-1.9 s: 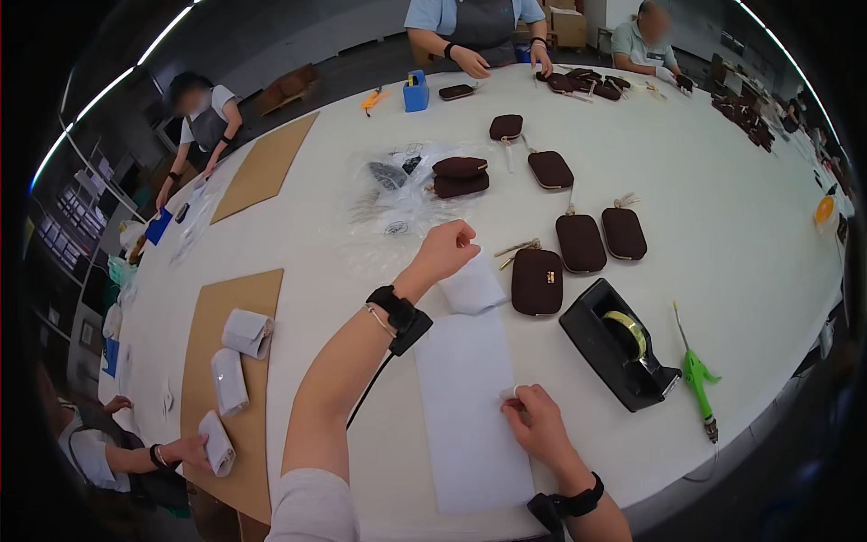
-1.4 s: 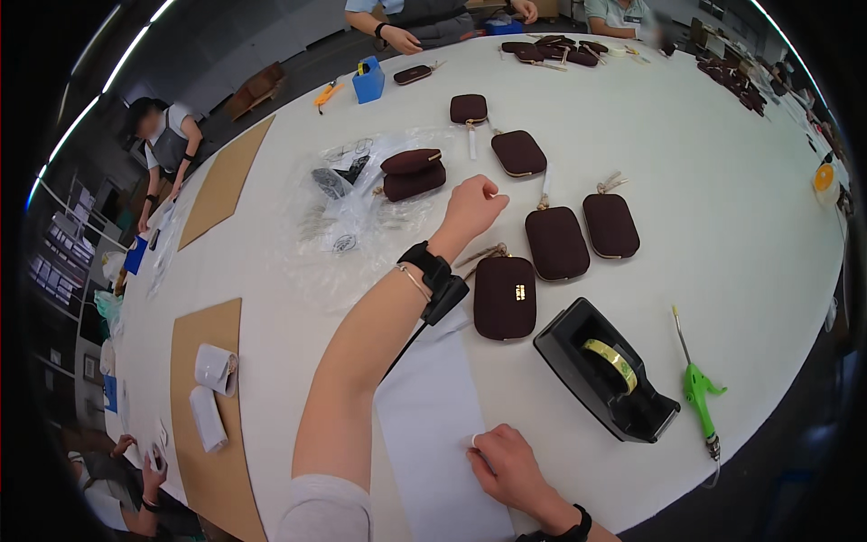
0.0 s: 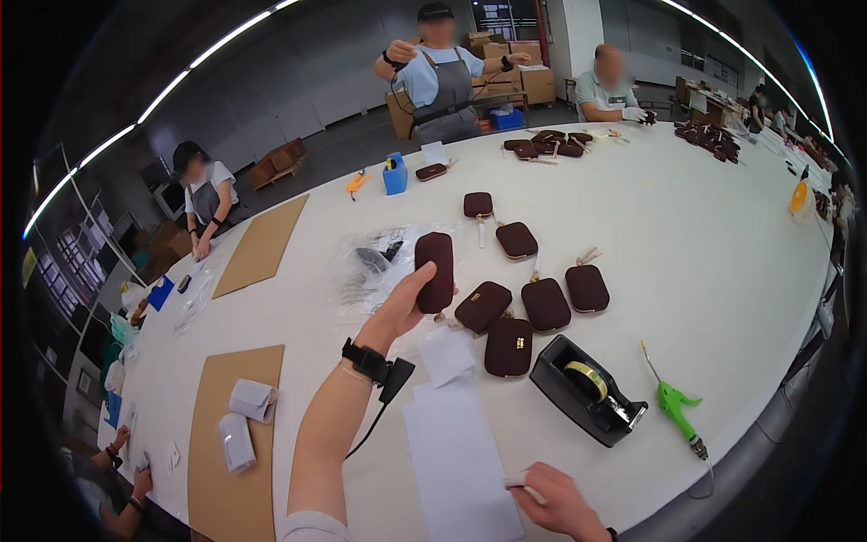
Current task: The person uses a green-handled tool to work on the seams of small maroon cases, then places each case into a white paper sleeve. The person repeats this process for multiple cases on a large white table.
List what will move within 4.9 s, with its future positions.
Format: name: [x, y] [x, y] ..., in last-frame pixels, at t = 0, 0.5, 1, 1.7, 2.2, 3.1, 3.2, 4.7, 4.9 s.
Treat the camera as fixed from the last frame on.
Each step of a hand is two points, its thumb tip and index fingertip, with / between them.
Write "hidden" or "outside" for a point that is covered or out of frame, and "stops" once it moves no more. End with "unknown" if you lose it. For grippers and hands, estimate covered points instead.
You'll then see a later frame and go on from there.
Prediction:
maroon zip case: [435, 271] [477, 463] [485, 513] [643, 536] [623, 531] outside outside outside outside
green-handled air blow gun: [672, 402] [663, 393] [687, 392] outside outside outside outside outside outside
left hand: [428, 260]/[447, 268] [443, 425]/[509, 422] [462, 469]/[519, 467] [643, 504]/[651, 527] [623, 499]/[635, 519] [625, 519]/outside [621, 518]/outside outside outside
right hand: [516, 491]/[513, 488] [654, 416]/[666, 392] [685, 403]/[691, 387] outside outside outside outside outside outside

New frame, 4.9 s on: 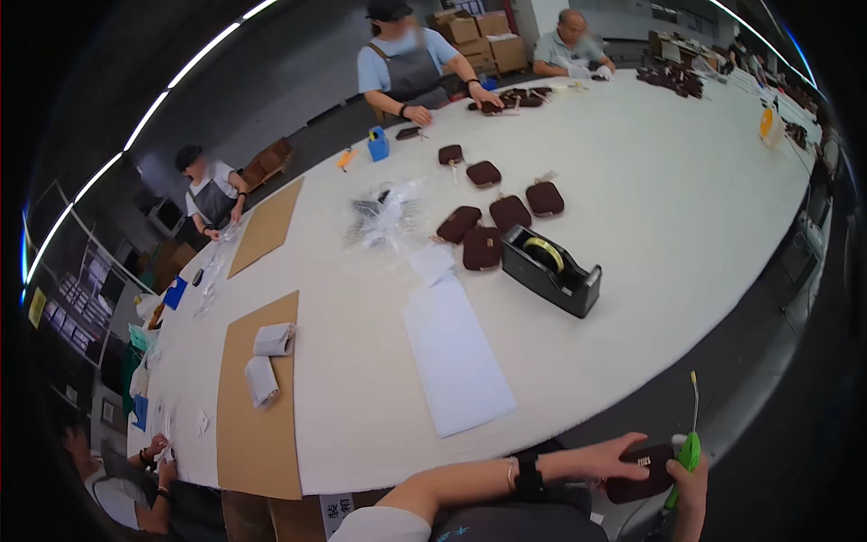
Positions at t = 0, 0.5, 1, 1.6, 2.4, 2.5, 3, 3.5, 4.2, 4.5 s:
maroon zip case: [641, 473] [611, 443] [595, 438] [605, 437] [469, 334] [404, 309] [253, 233] stops
maroon zip case: [458, 224] [458, 224] [458, 224] [458, 224] [458, 224] [458, 224] [458, 224] [455, 206] [639, 407] [632, 414]
green-handled air blow gun: [690, 454] [695, 470] [663, 509] [654, 517] [660, 465] [660, 458] [661, 422] [659, 444] [666, 476] [667, 471]
left hand: [646, 471]/[645, 441] [605, 408]/[638, 430] [599, 412]/[618, 431] [600, 413]/[622, 430] [414, 323]/[444, 321] [355, 294]/[374, 289] [409, 240]/[399, 225] [453, 225]/[443, 208] [622, 403]/[641, 415] [618, 404]/[633, 417]
right hand: [668, 468]/[676, 440] [674, 478]/[686, 465] [663, 524]/[671, 510] [653, 529]/[663, 515] [680, 454]/[681, 440] [674, 448]/[675, 432] [645, 441]/[648, 425] [644, 463]/[650, 445] [649, 489]/[656, 469] [652, 483]/[658, 464]

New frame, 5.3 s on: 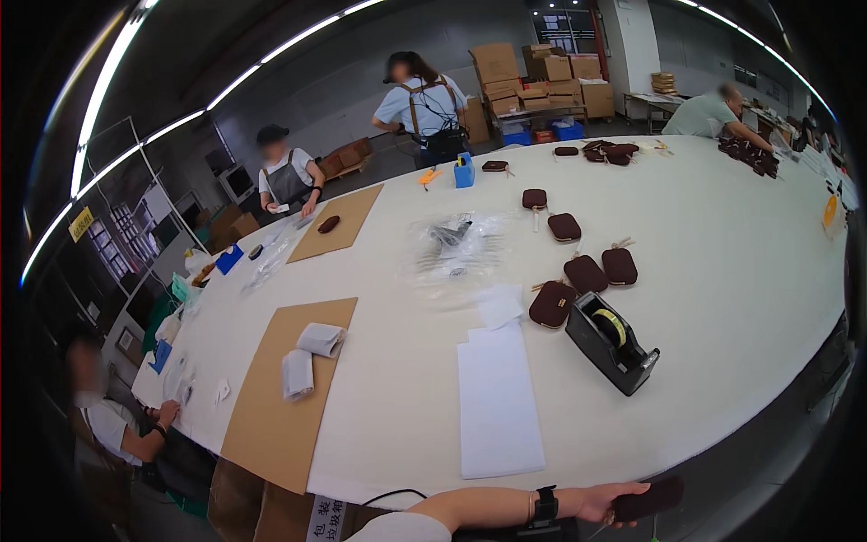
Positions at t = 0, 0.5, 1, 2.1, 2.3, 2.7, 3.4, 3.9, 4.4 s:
maroon zip case: [648, 500] [650, 500] [653, 498] [617, 506] [616, 504] [616, 506] [641, 534] outside [632, 524]
left hand: [647, 483]/[647, 503] [651, 484]/[654, 502] [657, 485]/[659, 504] [613, 482]/[624, 509] [611, 483]/[622, 508] [612, 484]/[621, 510] outside/[642, 519] [651, 514]/outside [637, 496]/[642, 528]
right hand: outside outside outside outside outside outside outside outside/[690, 525] outside/[678, 541]

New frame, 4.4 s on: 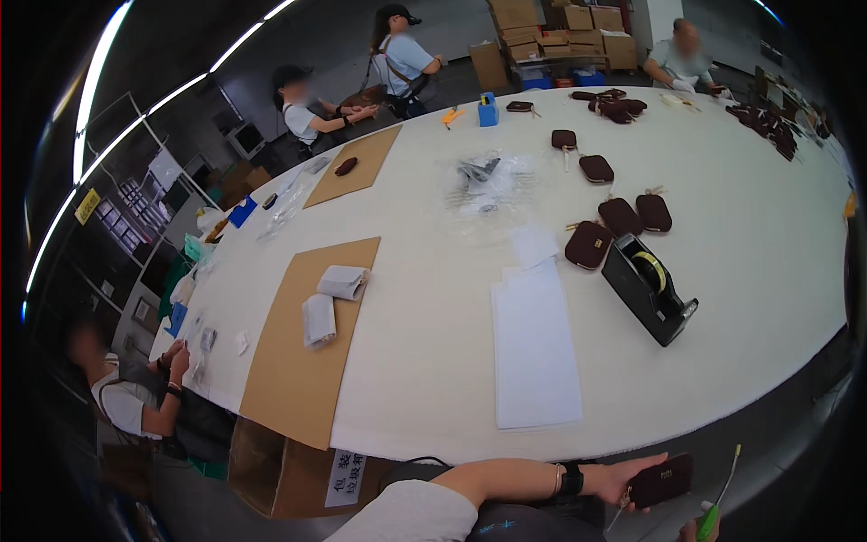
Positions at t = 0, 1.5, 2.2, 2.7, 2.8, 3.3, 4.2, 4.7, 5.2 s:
maroon zip case: [661, 481] [647, 470] [522, 304] [335, 198] [347, 196] [337, 185] stops
maroon zip case: [596, 168] [596, 168] [596, 168] [596, 168] [596, 168] [596, 168] [596, 169] [586, 175] [571, 162]
maroon zip case: [587, 244] [587, 244] [587, 244] [587, 244] [587, 244] [588, 246] [568, 255] stops
green-handled air blow gun: [709, 523] [676, 537] hidden hidden hidden hidden hidden hidden hidden
left hand: [664, 453]/[666, 487] [644, 431]/[643, 457] [472, 299]/[500, 302] [349, 197]/[355, 205] [401, 193]/[403, 197] [611, 273]/[607, 238] [613, 185]/[593, 161] [601, 188]/[591, 168] [574, 154]/[574, 153]
right hand: [689, 521]/[700, 504] [669, 538]/[684, 516] [666, 486]/[672, 458] [632, 464]/[632, 442] [628, 468]/[628, 447] [624, 476]/[626, 458] [636, 438]/[615, 428] [643, 442]/[616, 433] [638, 418]/[619, 416]

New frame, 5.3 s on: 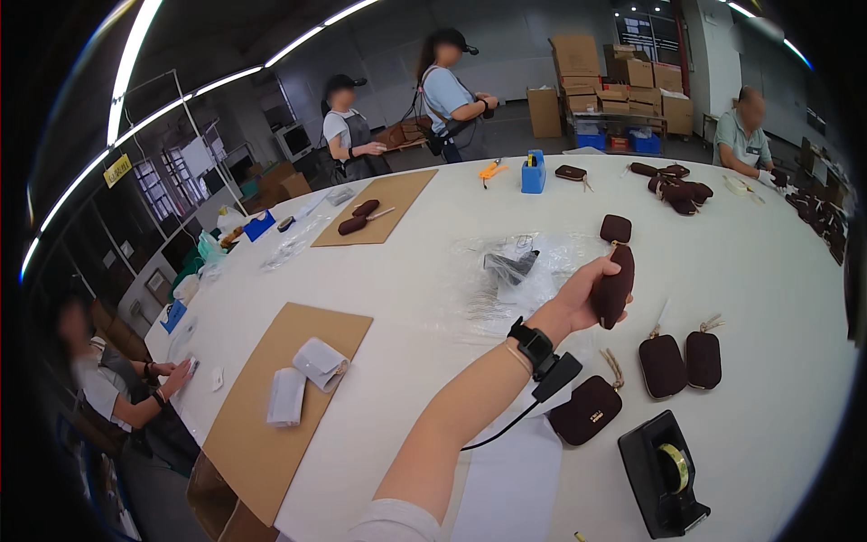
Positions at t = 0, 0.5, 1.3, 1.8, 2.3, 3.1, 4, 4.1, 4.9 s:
maroon zip case: [612, 286] [554, 535] outside outside outside outside outside outside outside
left hand: [616, 268]/[627, 268] [547, 537]/[621, 512] outside outside outside outside outside outside outside

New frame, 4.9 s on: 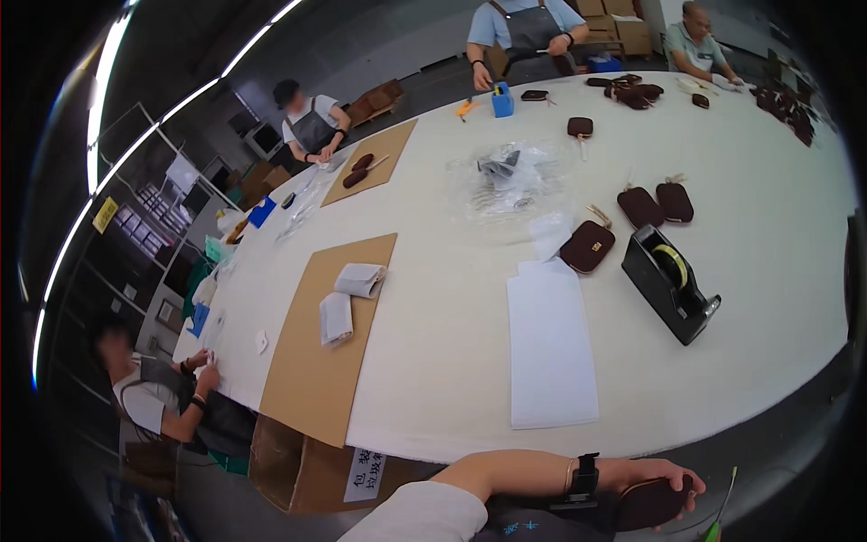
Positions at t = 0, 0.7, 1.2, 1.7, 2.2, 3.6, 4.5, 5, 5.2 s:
maroon zip case: [652, 503] [386, 163] [380, 144] stops
maroon zip case: [580, 127] [580, 127] [580, 127] [583, 143] [605, 175] [615, 373] [652, 481] stops
green-handled air blow gun: [714, 534] [676, 481] hidden hidden hidden [683, 443] outside outside outside
left hand: [674, 483]/[697, 485] [440, 182]/[446, 184] [601, 170]/[595, 166] [584, 180]/[572, 180] [620, 167]/[597, 163] [615, 334]/[649, 355] [659, 451]/[665, 478] stops
right hand: outside/[705, 519] [663, 505]/[672, 494] [652, 468]/[651, 452] [673, 453]/[652, 445] [678, 462]/[653, 454] [664, 460]/[668, 448] outside outside outside

